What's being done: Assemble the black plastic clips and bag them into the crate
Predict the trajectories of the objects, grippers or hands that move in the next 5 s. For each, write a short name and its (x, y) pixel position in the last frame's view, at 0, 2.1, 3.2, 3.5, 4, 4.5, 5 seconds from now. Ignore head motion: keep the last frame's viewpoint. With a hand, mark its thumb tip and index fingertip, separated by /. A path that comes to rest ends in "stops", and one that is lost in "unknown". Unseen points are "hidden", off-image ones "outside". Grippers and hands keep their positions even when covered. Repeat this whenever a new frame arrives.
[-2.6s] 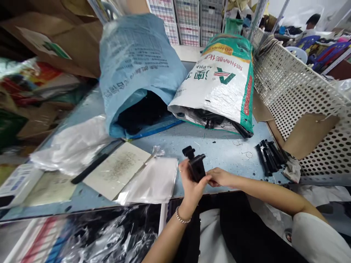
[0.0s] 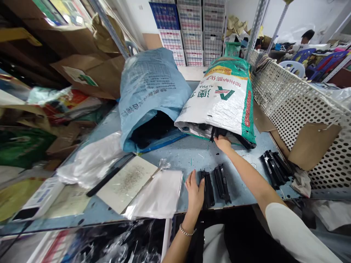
black plastic clip: (207, 188) hidden (220, 177) stops
black plastic clip: hidden (195, 177) (206, 181) (209, 182) stops
black plastic clip: hidden hidden (198, 181) (191, 185) (196, 188) hidden hidden
black plastic clip: hidden (236, 143) (236, 143) (236, 143) (238, 138) (198, 181) (192, 186)
left hand: (201, 180)/(196, 171) (201, 177)/(194, 165) (195, 172)/(191, 171) (194, 187)/(182, 181) (192, 182)/(190, 176) (207, 173)/(205, 165) (198, 174)/(198, 171)

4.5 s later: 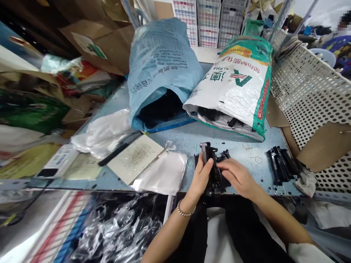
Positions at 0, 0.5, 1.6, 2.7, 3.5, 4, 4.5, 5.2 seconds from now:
black plastic clip: hidden hidden (206, 165) (206, 165) (206, 165) (206, 165) (196, 161) (182, 171)
black plastic clip: (209, 164) (202, 168) (197, 180) (154, 168) (157, 181) (116, 237) hidden hidden
clear plastic bag: hidden hidden hidden (166, 178) (171, 169) (130, 234) hidden hidden
left hand: (214, 159)/(211, 151) (204, 158)/(204, 155) (193, 166)/(199, 167) (167, 170)/(167, 171) (169, 195)/(175, 178) (134, 230)/(137, 220) (155, 200)/(156, 206) (166, 171)/(169, 170)
right hand: (220, 171)/(215, 164) (211, 175)/(213, 176) (202, 197)/(206, 194) (178, 169)/(178, 171) (181, 177)/(176, 187) (194, 186)/(195, 177) (204, 177)/(197, 166) (189, 178)/(186, 172)

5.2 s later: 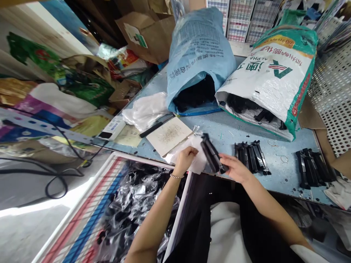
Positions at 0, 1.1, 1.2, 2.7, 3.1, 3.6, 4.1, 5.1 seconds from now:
black plastic clip: (250, 158) (250, 158) (250, 158) (250, 158) (250, 158) (236, 160) (210, 160) (215, 165)
black plastic clip: (240, 155) (240, 155) (240, 155) (211, 156) (152, 180) hidden hidden hidden
clear plastic bag: (197, 157) (139, 191) hidden hidden hidden hidden hidden hidden
clear plastic bag: hidden hidden hidden (208, 154) (150, 178) hidden hidden hidden
clear plastic bag: hidden hidden hidden hidden hidden (200, 151) (198, 154) (207, 155)
left hand: (193, 152)/(196, 152) (156, 187)/(148, 195) unknown
right hand: (218, 161)/(213, 156) (239, 164)/(234, 160) (243, 162)/(241, 158) (212, 180)/(210, 169) (244, 167)/(250, 158) (240, 170)/(239, 159) (216, 161)/(207, 167) (225, 162)/(217, 172)

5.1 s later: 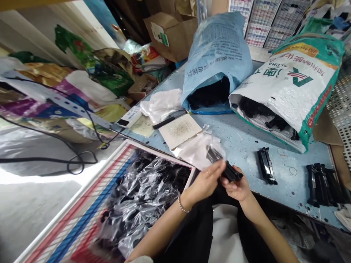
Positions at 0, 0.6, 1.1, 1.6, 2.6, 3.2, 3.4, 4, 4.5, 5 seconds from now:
black plastic clip: (267, 166) (267, 166) (264, 160) (270, 166) (215, 150) (134, 171) hidden hidden hidden hidden
black plastic clip: (224, 165) (148, 180) hidden hidden hidden hidden hidden hidden hidden hidden
clear plastic bag: (215, 154) (155, 180) hidden hidden hidden hidden hidden hidden hidden hidden
clear plastic bag: hidden (200, 150) (200, 150) (206, 151) (214, 146) (135, 173) hidden hidden hidden hidden
left hand: (210, 173)/(221, 162) (157, 176)/(159, 175) (164, 169)/(163, 166) (207, 151)/(205, 153) (208, 168)/(221, 157) (141, 172)/(139, 169) (142, 167)/(137, 165) (249, 129)/(250, 119) (245, 123)/(243, 118) (250, 169)/(244, 149)
right hand: (232, 164)/(223, 173) (218, 173)/(215, 168) (259, 166)/(264, 158) (278, 161)/(269, 154) (218, 154)/(216, 158) (222, 168)/(219, 164) (222, 170)/(219, 167) (267, 131)/(268, 123) (264, 137)/(266, 128) (266, 148)/(259, 142)

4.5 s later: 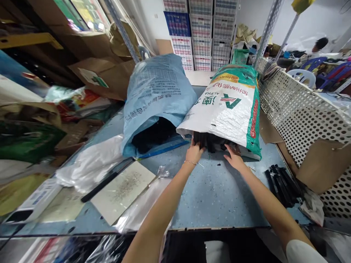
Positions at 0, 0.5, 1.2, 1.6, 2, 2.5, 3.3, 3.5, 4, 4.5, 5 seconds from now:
black plastic clip: hidden (219, 202) (223, 225) (216, 240) (213, 232) (200, 203) (191, 217) stops
black plastic clip: hidden hidden hidden hidden hidden hidden (207, 196) (210, 212) (205, 216) (215, 223) (198, 206)
left hand: (203, 148)/(201, 143) (210, 211)/(200, 186) (224, 220)/(210, 187) (220, 222)/(209, 189) (217, 216)/(208, 186) (202, 197)/(202, 187) (211, 188)/(212, 182) (216, 204)/(215, 190) (209, 201)/(214, 191) (219, 211)/(212, 187) (199, 195)/(202, 188)
right hand: (225, 155)/(224, 145) (218, 180)/(214, 172) (226, 192)/(225, 201) (222, 197)/(227, 207) (218, 196)/(223, 196) (207, 210)/(212, 214) (215, 208)/(214, 194) (218, 188)/(219, 187) (221, 192)/(220, 194) (221, 193)/(226, 202) (205, 239)/(212, 228)

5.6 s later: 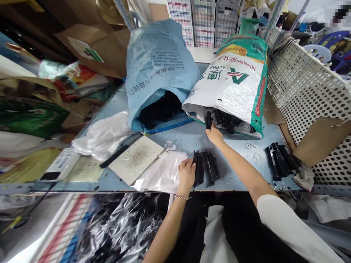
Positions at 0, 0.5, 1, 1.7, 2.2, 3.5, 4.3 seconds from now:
black plastic clip: (199, 167) (218, 169) stops
black plastic clip: (209, 121) (208, 165) (201, 159) (200, 168) (200, 161) (200, 161) hidden
black plastic clip: hidden hidden hidden (235, 128) (215, 159) (193, 170) (201, 163)
black plastic clip: hidden hidden hidden hidden (219, 134) (212, 136) (218, 169)
left hand: (193, 164)/(193, 159) (212, 161)/(207, 150) (201, 155)/(201, 149) (201, 161)/(197, 151) (216, 158)/(216, 147) (192, 163)/(190, 158) (223, 165)/(223, 165)
right hand: (208, 129)/(210, 126) (218, 159)/(217, 154) (206, 185)/(211, 181) (239, 134)/(238, 128) (229, 167)/(222, 162) (220, 137)/(216, 132) (225, 153)/(225, 152)

